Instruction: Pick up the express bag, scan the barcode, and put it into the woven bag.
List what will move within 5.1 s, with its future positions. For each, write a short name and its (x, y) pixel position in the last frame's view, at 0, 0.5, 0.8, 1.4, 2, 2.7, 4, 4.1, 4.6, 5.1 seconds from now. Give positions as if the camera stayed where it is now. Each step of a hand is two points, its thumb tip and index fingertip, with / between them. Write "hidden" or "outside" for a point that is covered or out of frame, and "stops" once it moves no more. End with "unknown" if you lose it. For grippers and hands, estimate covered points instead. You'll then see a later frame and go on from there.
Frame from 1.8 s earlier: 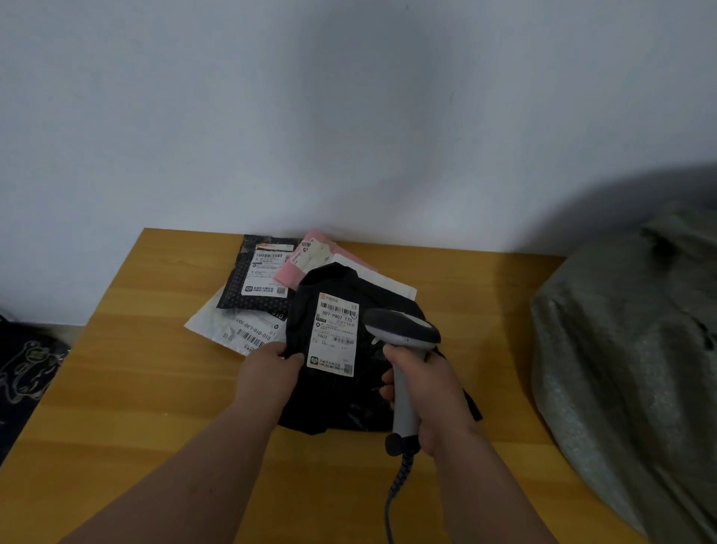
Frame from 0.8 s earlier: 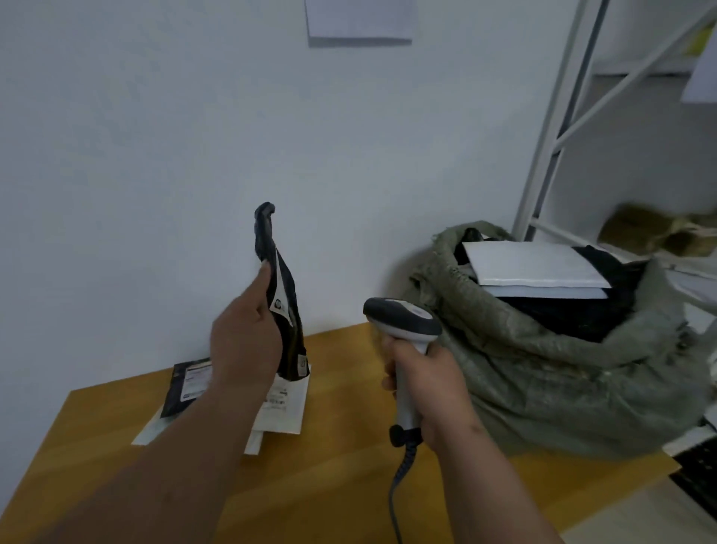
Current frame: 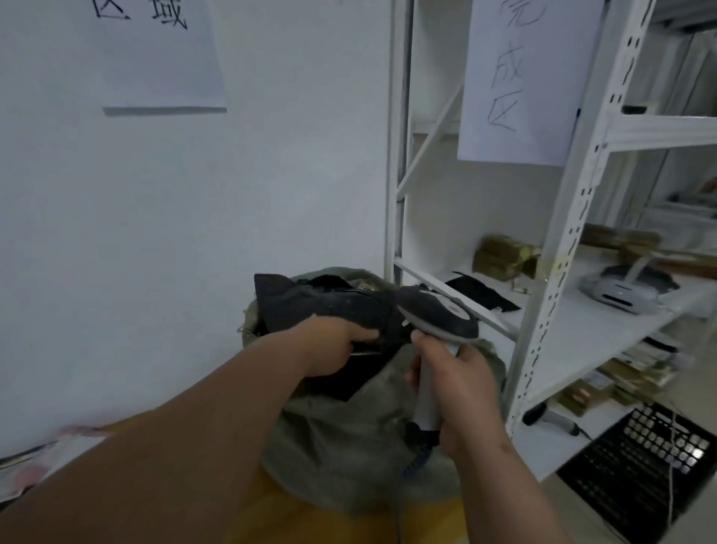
handheld barcode scanner: (435, 339) (394, 352) (308, 371) (37, 536) (102, 472) (133, 492) outside outside outside outside
large black plastic mailer: (333, 310) (334, 303) (328, 338) stops
white padded envelope: (67, 451) (67, 451) (67, 451) (67, 451) (67, 451) (81, 475) outside outside outside outside
left hand: (354, 336)/(383, 327) (330, 333)/(352, 316) (234, 344)/(249, 324) outside outside (28, 518)/(17, 513) outside outside outside outside
right hand: (413, 329)/(414, 339) (373, 350)/(374, 357) (286, 369)/(288, 381) outside (85, 478)/(80, 498) (111, 491)/(125, 500) outside outside outside outside

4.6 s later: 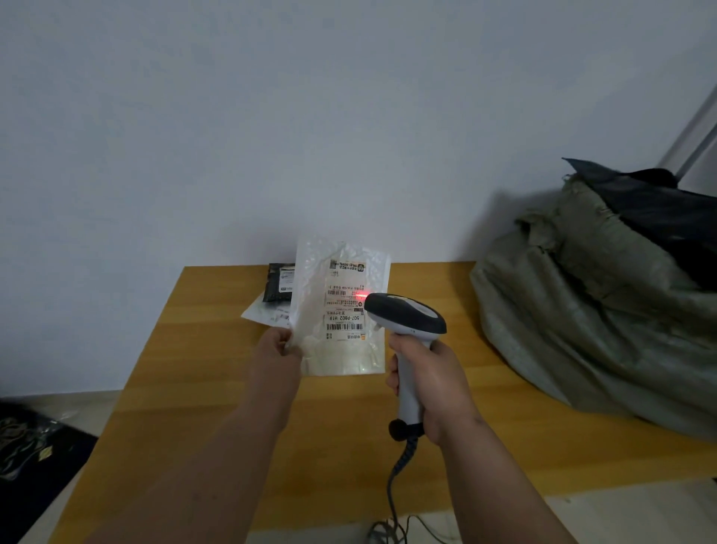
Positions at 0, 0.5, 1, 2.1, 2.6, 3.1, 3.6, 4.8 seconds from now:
handheld barcode scanner: (407, 339) (420, 345) (507, 325) outside outside (480, 314) (403, 290) (377, 294)
white padded envelope: (341, 307) (350, 312) (408, 259) outside stops
left hand: (297, 347)/(299, 331) (304, 351)/(308, 335) (369, 301)/(369, 287) (705, 231)/(709, 211) (565, 248)/(569, 221) (359, 315)/(353, 294) (309, 317)/(303, 305) (314, 282)/(307, 277)
right hand: (387, 337)/(387, 344) (401, 346)/(400, 350) (485, 319)/(489, 333) outside outside (459, 309)/(459, 325) (387, 286)/(389, 298) (365, 293)/(367, 300)

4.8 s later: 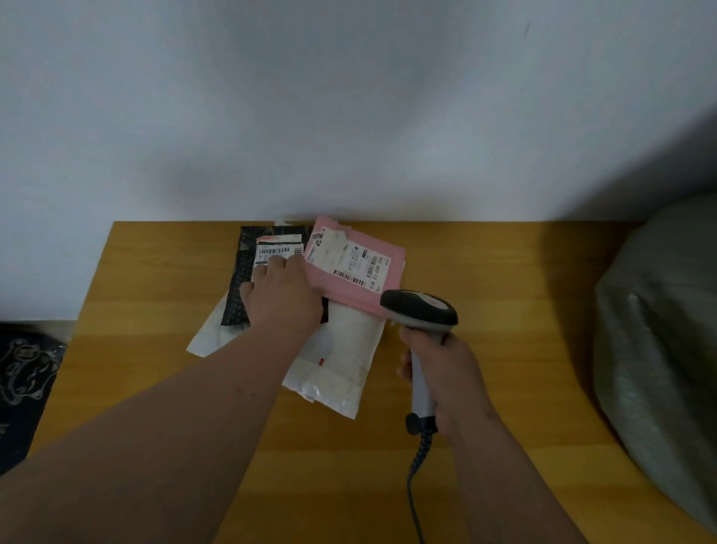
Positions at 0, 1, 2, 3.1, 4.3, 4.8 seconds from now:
handheld barcode scanner: (420, 333) (478, 339) outside outside hidden hidden
pink padded envelope: (353, 265) (366, 269) (356, 498) outside hidden hidden
left hand: (310, 283)/(299, 266) (357, 348)/(351, 330) outside outside unknown
right hand: (399, 329)/(400, 339) (452, 329)/(451, 325) outside outside unknown

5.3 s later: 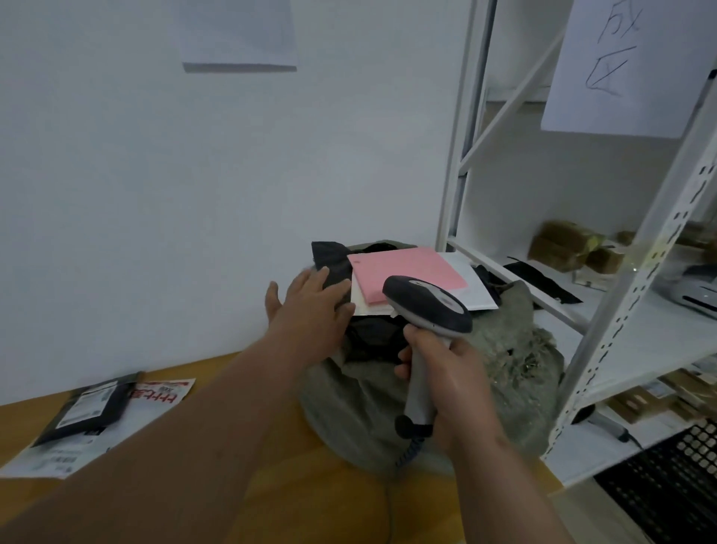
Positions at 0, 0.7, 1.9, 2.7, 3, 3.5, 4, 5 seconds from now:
handheld barcode scanner: (426, 332) (147, 447) (152, 410) (135, 430) (132, 438) (133, 429) (111, 404) (66, 453)
small black bubble mailer: (90, 407) (90, 407) (89, 406) (97, 446) (93, 449) (92, 437) (87, 416) (44, 438)
left hand: (347, 299)/(349, 276) (89, 457)/(97, 423) (81, 430)/(78, 400) (78, 471)/(78, 459) (72, 479)/(34, 474) (66, 466)/(54, 465) (49, 452)/(45, 445) outside
right hand: (406, 327)/(406, 331) (126, 449)/(126, 465) (135, 416)/(139, 427) (119, 431)/(121, 441) (117, 441)/(117, 451) (115, 431)/(120, 442) (95, 409)/(97, 415) (42, 459)/(43, 472)

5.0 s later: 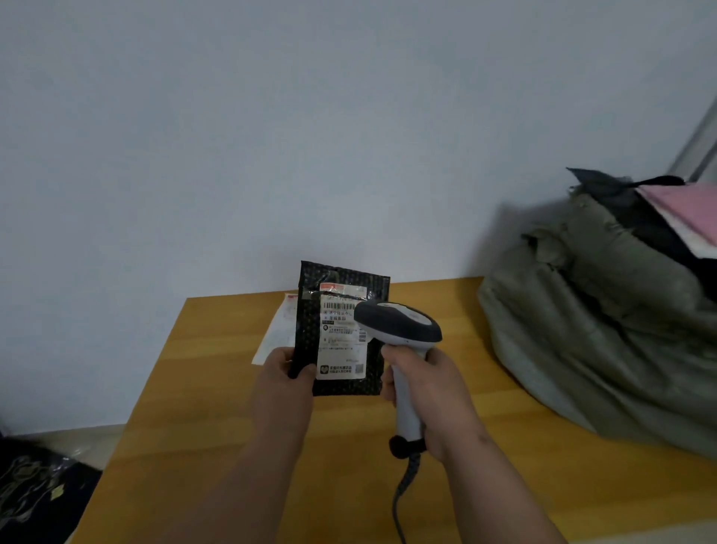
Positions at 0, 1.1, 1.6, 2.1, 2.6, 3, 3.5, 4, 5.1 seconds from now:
handheld barcode scanner: (401, 348) outside outside (580, 330) (405, 351) (378, 335) (361, 336) (362, 332) (389, 343)
small black bubble mailer: (341, 330) outside stops
white mailer with red print: (280, 331) (280, 331) (280, 331) (280, 331) (280, 331) (280, 331) (320, 328) (317, 332) (329, 294)
left hand: (311, 360)/(308, 351) outside (708, 215)/(715, 203) (452, 307)/(454, 284) (311, 381)/(312, 358) (301, 358)/(294, 339) (291, 350)/(266, 345) (275, 356)/(275, 343) (270, 301)/(282, 280)
right hand: (381, 348)/(383, 360) outside outside (554, 323)/(559, 347) (387, 352)/(389, 364) (364, 338)/(366, 347) (350, 337)/(356, 337) (348, 331)/(353, 330) (371, 341)/(377, 345)

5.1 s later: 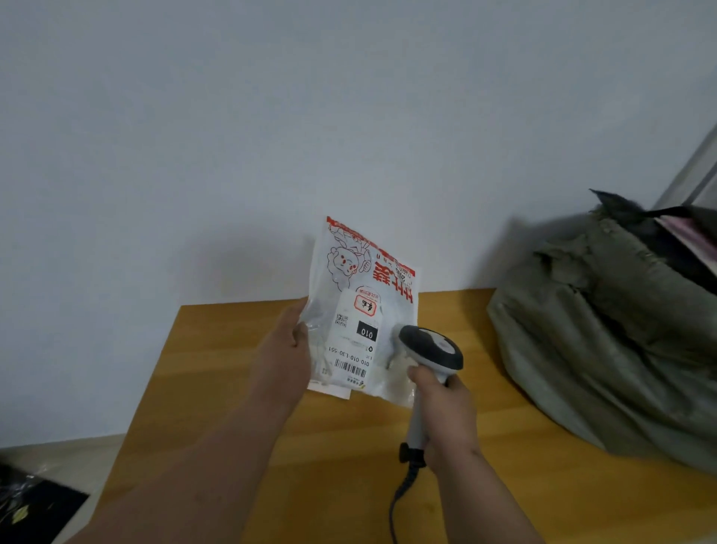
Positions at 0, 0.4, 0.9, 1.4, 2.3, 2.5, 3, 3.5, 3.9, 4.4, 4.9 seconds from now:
handheld barcode scanner: (428, 369) (480, 373) (517, 399) (503, 411) (562, 396) (654, 370) outside outside outside outside outside
white mailer with red print: (361, 314) (396, 300) (407, 301) (397, 295) (452, 257) (513, 215) outside outside outside outside outside
left hand: (300, 321)/(311, 299) (337, 323)/(348, 294) (352, 332)/(351, 299) (340, 327)/(342, 289) (416, 286)/(413, 235) (493, 230)/(498, 172) outside outside outside outside outside
right hand: (408, 366)/(416, 372) (460, 379)/(454, 380) (498, 412)/(489, 415) (481, 419)/(475, 428) (540, 395)/(533, 397) (628, 366)/(626, 381) outside outside outside outside outside

